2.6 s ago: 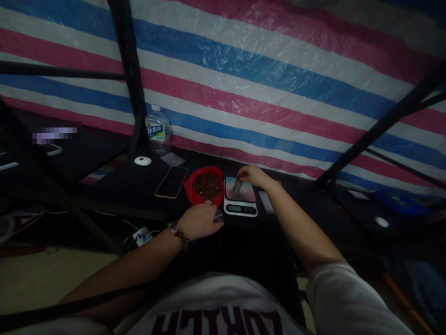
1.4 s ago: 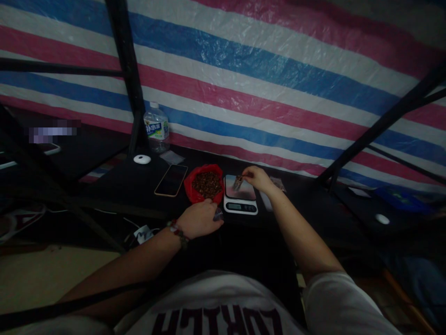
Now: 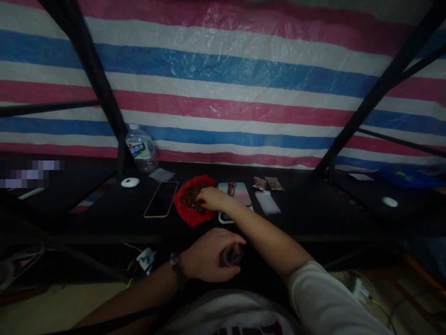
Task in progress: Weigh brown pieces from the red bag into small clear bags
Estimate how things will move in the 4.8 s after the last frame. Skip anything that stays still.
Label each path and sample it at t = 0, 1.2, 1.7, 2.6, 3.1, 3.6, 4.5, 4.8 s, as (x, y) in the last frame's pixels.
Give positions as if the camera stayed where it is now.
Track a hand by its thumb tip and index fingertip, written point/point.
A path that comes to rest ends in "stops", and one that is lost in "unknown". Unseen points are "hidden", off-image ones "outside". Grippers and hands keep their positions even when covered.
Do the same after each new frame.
small clear scoop cup: (231, 189) (234, 187) (231, 205) (224, 218) (236, 197) (235, 195) stops
small clear zip bag: (232, 254) (217, 220) (218, 219) (217, 224) (211, 222) (204, 239) (226, 220) (230, 222)
left hand: (237, 272)/(245, 245) (226, 228)/(227, 215) (226, 227)/(224, 210) (228, 231)/(227, 213) (222, 226)/(221, 206) (208, 227)/(223, 211) (230, 229)/(228, 215) (227, 223)/(228, 217)
right hand: (202, 205)/(197, 204) (231, 191)/(233, 183) (229, 216)/(231, 202) (230, 224)/(222, 205) (234, 202)/(230, 188) (228, 222)/(219, 204) (233, 215)/(232, 217) (233, 217)/(234, 217)

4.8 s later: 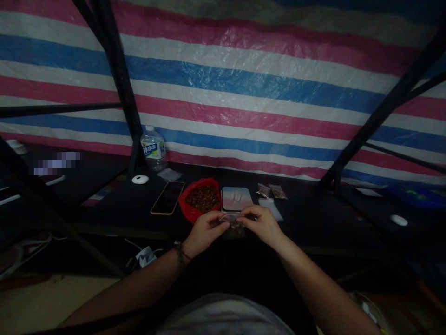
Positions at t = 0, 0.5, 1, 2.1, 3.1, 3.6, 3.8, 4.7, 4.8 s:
small clear zip bag: (233, 224) (238, 231) (232, 227) (230, 228) (250, 218) (297, 197) (289, 205) (294, 209) (294, 209)
small clear zip bag: hidden hidden hidden hidden hidden (270, 210) (270, 210) (253, 206) (241, 214)
left hand: (231, 225)/(231, 220) (226, 219)/(229, 219) (224, 217)/(223, 216) (224, 224)/(226, 226) (223, 219)/(223, 222) (219, 213)/(219, 215) (218, 212)/(219, 215) (221, 218)/(223, 206) (225, 224)/(227, 210)
right hand: (236, 219)/(237, 220) (241, 220)/(243, 222) (239, 216)/(239, 217) (234, 224)/(234, 227) (260, 202)/(261, 207) (298, 187)/(297, 190) (287, 197)/(286, 196) (262, 196)/(258, 201) (250, 201)/(249, 208)

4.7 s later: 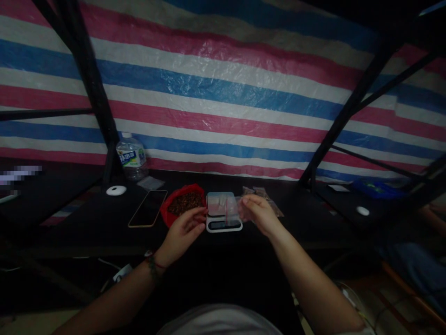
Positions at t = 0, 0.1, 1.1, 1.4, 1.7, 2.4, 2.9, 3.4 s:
small clear zip bag: (236, 210) (224, 219) (215, 234) (213, 230) (212, 231) (208, 240) (202, 233) (164, 209)
left hand: (204, 225)/(207, 213) (208, 231)/(210, 216) (211, 236)/(206, 246) (211, 232)/(206, 242) (214, 238)/(211, 248) (215, 251)/(215, 228) (208, 239)/(208, 220) (172, 215)/(171, 206)
right hand: (243, 200)/(240, 205) (231, 206)/(231, 213) (221, 228)/(225, 241) (222, 230)/(212, 228) (216, 238)/(208, 240) (212, 238)/(207, 242) (219, 220)/(218, 218) (219, 200)/(217, 191)

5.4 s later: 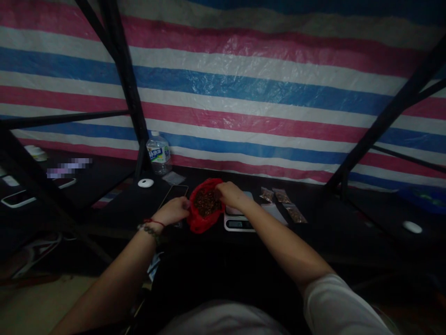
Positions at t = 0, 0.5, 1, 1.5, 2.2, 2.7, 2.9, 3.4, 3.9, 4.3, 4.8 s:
small clear scoop cup: (217, 194) (209, 202) (204, 200) (202, 199) (212, 196) (219, 196) (222, 196) (241, 198) stops
small clear zip bag: (182, 219) (189, 216) (188, 214) (186, 213) (184, 207) (181, 206) (181, 205) (217, 243) (227, 232) (235, 221) (258, 202)
left hand: (187, 213)/(189, 211) (195, 215)/(196, 210) (197, 208)/(194, 205) (195, 207)/(192, 203) (192, 200)/(187, 197) (190, 196)/(184, 200) (188, 196)/(183, 199) (228, 235)/(226, 227) (236, 242)/(231, 215) (225, 232)/(222, 202) (208, 222)/(210, 209)
right hand: (220, 198)/(214, 195) (213, 209)/(207, 203) (206, 208)/(202, 201) (202, 209)/(196, 201) (210, 205)/(210, 195) (218, 204)/(215, 189) (221, 203)/(218, 191) (241, 203)/(241, 192) (235, 236)/(230, 241) (242, 220)/(238, 217) (267, 205)/(264, 201)

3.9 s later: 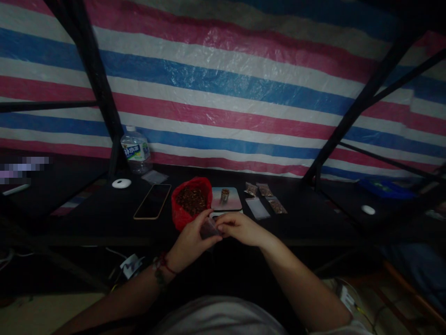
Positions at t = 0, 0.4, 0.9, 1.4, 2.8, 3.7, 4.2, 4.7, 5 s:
small clear scoop cup: (224, 195) (224, 195) (224, 195) (224, 195) (226, 195) (212, 220) (204, 214) (203, 196) (198, 197)
small clear zip bag: (211, 228) (218, 216) (241, 196) (219, 215) (198, 224) (201, 226) (198, 223) (162, 207) (165, 222)
left hand: (220, 237)/(215, 211) (209, 228)/(206, 198) (192, 220)/(195, 207) (208, 224)/(206, 201) (210, 234)/(208, 214) (215, 234)/(211, 218) (212, 229)/(208, 212) (173, 208)/(166, 205) (176, 223)/(173, 213)
right hand: (219, 231)/(214, 236) (226, 215)/(222, 212) (249, 198)/(247, 195) (228, 216)/(226, 210) (224, 199)/(226, 190) (212, 229)/(209, 218) (208, 223)/(200, 203) (205, 203)/(200, 194) (202, 200)/(196, 201)

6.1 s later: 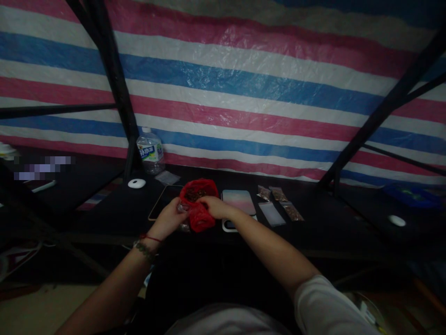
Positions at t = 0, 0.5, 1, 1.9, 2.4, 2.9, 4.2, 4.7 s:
small clear scoop cup: (201, 203) (207, 198) (210, 200) (202, 199) (205, 196) (215, 194) (239, 200) (239, 200)
small clear zip bag: (183, 216) (182, 215) (178, 223) (184, 217) (181, 216) (172, 204) (233, 229) (237, 220)
left hand: (192, 211)/(188, 205) (192, 208)/(186, 204) (189, 221)/(187, 213) (191, 212)/(187, 208) (189, 212)/(182, 208) (181, 197)/(172, 190) (231, 254)/(227, 214) (226, 235)/(224, 213)
right hand: (201, 212)/(193, 209) (206, 209)/(200, 200) (211, 207)/(206, 200) (203, 208)/(194, 204) (203, 206)/(200, 197) (213, 202)/(212, 191) (245, 231)/(234, 227) (250, 225)/(244, 217)

